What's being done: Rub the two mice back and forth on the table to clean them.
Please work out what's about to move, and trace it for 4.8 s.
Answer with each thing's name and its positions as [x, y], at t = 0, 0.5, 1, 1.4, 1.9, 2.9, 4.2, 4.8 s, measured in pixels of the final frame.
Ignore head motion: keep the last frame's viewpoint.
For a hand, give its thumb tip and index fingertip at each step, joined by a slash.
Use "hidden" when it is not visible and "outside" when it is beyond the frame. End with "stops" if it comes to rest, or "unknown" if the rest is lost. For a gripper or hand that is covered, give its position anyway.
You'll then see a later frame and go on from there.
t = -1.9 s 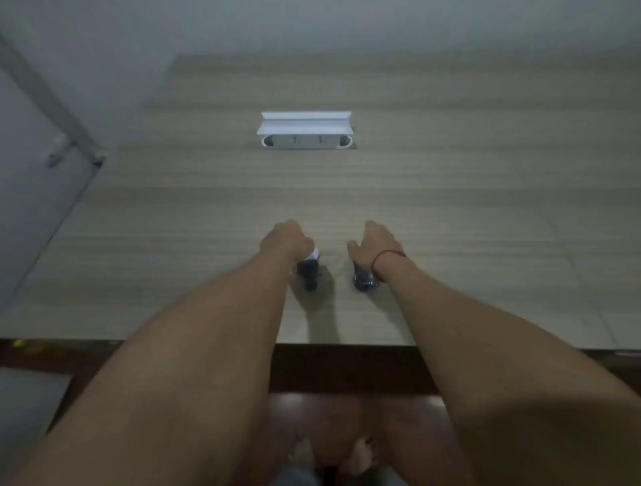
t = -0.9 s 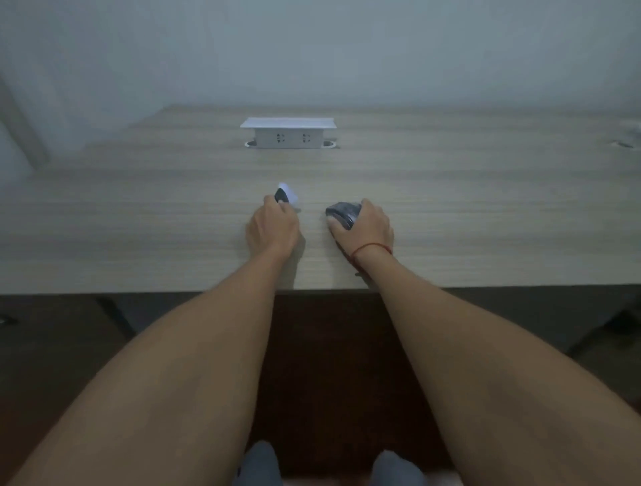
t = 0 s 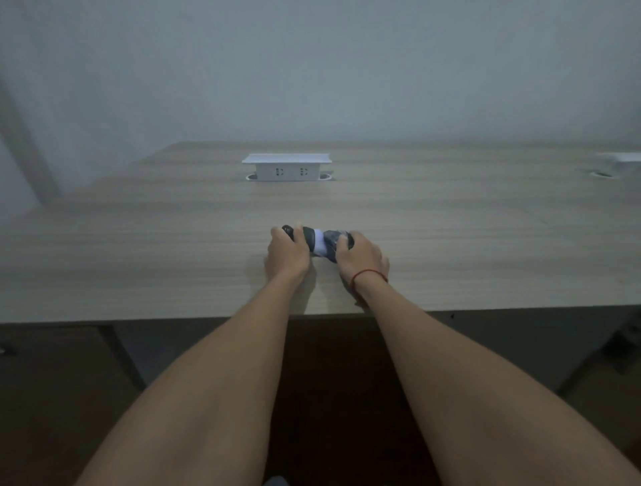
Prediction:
black-handled brush with white bristles: [307, 238] [315, 251] [312, 237] [314, 233] [319, 231] [308, 239] [321, 240] [316, 251]
left hand: [295, 223]/[287, 237] [307, 227]/[300, 240] [303, 219]/[294, 230] [303, 208]/[290, 218] [309, 208]/[296, 218] [304, 215]/[290, 221] [315, 217]/[313, 237] [309, 228]/[301, 242]
right hand: [347, 234]/[347, 238] [345, 234]/[343, 235] [319, 254]/[338, 238] [319, 257]/[337, 239] [314, 255]/[335, 242] [319, 258]/[334, 244] [344, 233]/[342, 239] [344, 235]/[343, 237]

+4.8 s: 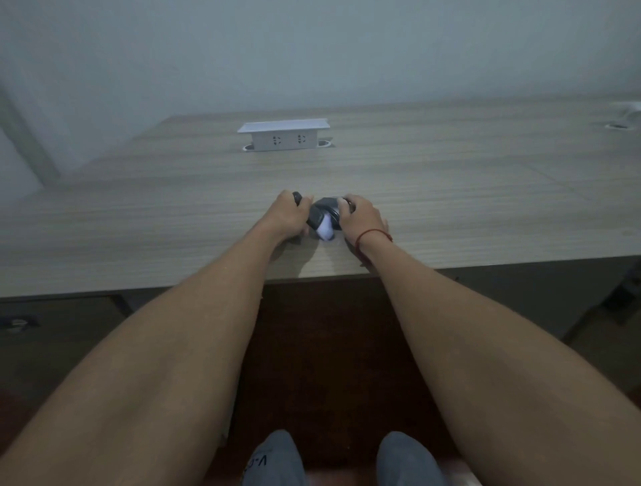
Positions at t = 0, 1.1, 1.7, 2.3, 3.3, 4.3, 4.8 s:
black-handled brush with white bristles: [314, 216] [284, 212] [306, 194] [294, 204] [293, 197] [296, 202] [291, 210]
black computer mouse: [335, 211] [328, 216] stops
left hand: [307, 194]/[300, 209] [269, 190]/[255, 196] [288, 177]/[278, 187] [280, 185]/[270, 192] [279, 179]/[272, 191] [283, 182]/[276, 193] [280, 190]/[273, 197]
right hand: [343, 199]/[341, 202] [323, 230]/[335, 201] [319, 208]/[350, 193] [318, 200]/[341, 194] [319, 207]/[343, 194] [315, 209]/[327, 196] [304, 231]/[329, 197]

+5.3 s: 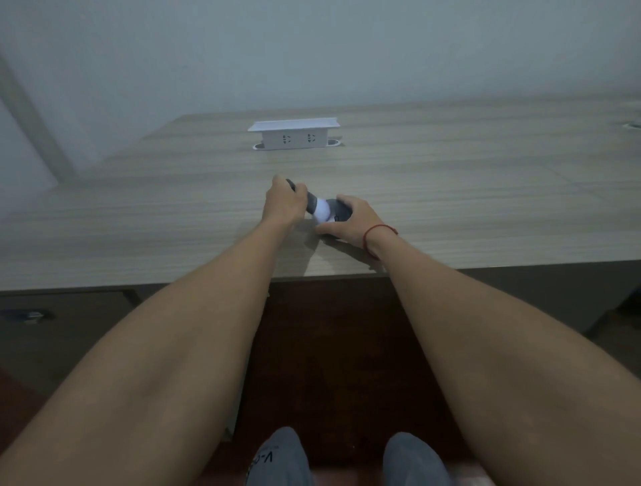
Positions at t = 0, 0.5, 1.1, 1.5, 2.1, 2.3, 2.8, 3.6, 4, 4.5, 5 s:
black-handled brush with white bristles: [311, 202] [307, 197] [309, 200] [295, 202] [308, 199] [300, 217] [312, 210] [318, 214] [316, 209] stops
left hand: [299, 182]/[292, 189] [296, 178]/[290, 188] [293, 177]/[285, 185] [281, 182]/[275, 191] [296, 174]/[285, 181] [290, 192]/[280, 196] [296, 193]/[292, 204] [298, 194]/[291, 200] [300, 189]/[292, 197] [303, 188]/[298, 197] [300, 190]/[301, 203]
right hand: [316, 229]/[340, 198] [325, 228]/[339, 199] [325, 232]/[339, 201] [325, 228]/[337, 201] [330, 228]/[335, 204] [335, 208]/[331, 209] [328, 201]/[346, 203] [337, 198]/[351, 197] stops

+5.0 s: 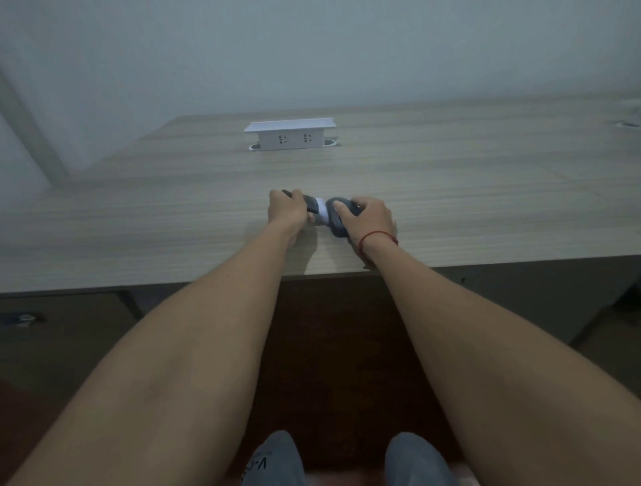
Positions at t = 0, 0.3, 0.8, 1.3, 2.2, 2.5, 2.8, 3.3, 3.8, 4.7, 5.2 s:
black-handled brush with white bristles: [311, 204] [313, 221] [315, 211] [315, 218] [312, 186] [305, 189] [291, 205] [300, 192] [303, 205] [320, 200] [320, 186]
black computer mouse: [343, 216] [340, 214] [342, 211] [344, 214] [332, 216] [332, 216] [333, 216] [329, 215] [334, 213] [346, 213] [351, 207]
left hand: [297, 189]/[298, 202] [307, 206]/[308, 218] [307, 192]/[309, 209] [309, 203]/[310, 217] [299, 169]/[297, 185] [294, 172]/[285, 184] [281, 187]/[271, 196] [287, 175]/[283, 188] [292, 187]/[282, 195] [315, 178]/[308, 190] [310, 169]/[305, 182]
right hand: [337, 200]/[350, 200] [338, 198]/[351, 197] [340, 194]/[351, 196] [339, 197]/[352, 197] [327, 233]/[340, 203] [328, 230]/[339, 200] [319, 203]/[349, 200] [323, 199]/[352, 195] [347, 197]/[359, 194] [332, 221]/[355, 202] [339, 224]/[364, 190]

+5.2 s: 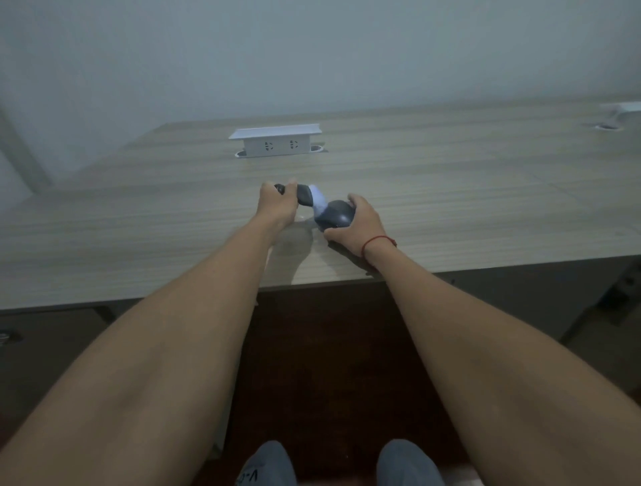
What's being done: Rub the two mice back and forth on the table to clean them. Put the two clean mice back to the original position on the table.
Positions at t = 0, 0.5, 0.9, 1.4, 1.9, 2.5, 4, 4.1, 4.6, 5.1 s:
black-handled brush with white bristles: [303, 194] [314, 201] [312, 196] [311, 183] [316, 185] [288, 203] [302, 223] [299, 215] [307, 221] [298, 222]
black computer mouse: [335, 214] [345, 210] [344, 212] [349, 202] [348, 204] [342, 218] [330, 226] stops
left hand: [293, 177]/[288, 190] [312, 184]/[303, 195] [306, 180]/[294, 192] [303, 167]/[292, 182] [310, 168]/[299, 180] [279, 184]/[270, 195] [296, 206]/[294, 222] [292, 197]/[287, 210] [304, 205]/[302, 218] [297, 208]/[288, 220]
right hand: [323, 232]/[348, 197] [335, 236]/[339, 195] [336, 203]/[345, 196] [347, 191]/[345, 189] [354, 188]/[345, 191] [351, 196]/[358, 199] [331, 204]/[348, 213] [332, 204]/[349, 212] stops

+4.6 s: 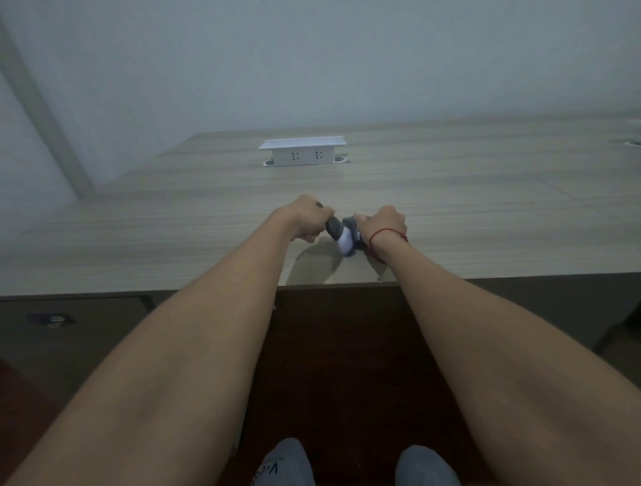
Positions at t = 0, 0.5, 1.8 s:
black-handled brush with white bristles: [334, 226] [325, 227] [313, 222]
left hand: [331, 211]/[329, 223] [324, 214]/[315, 225] [328, 219]/[299, 230]

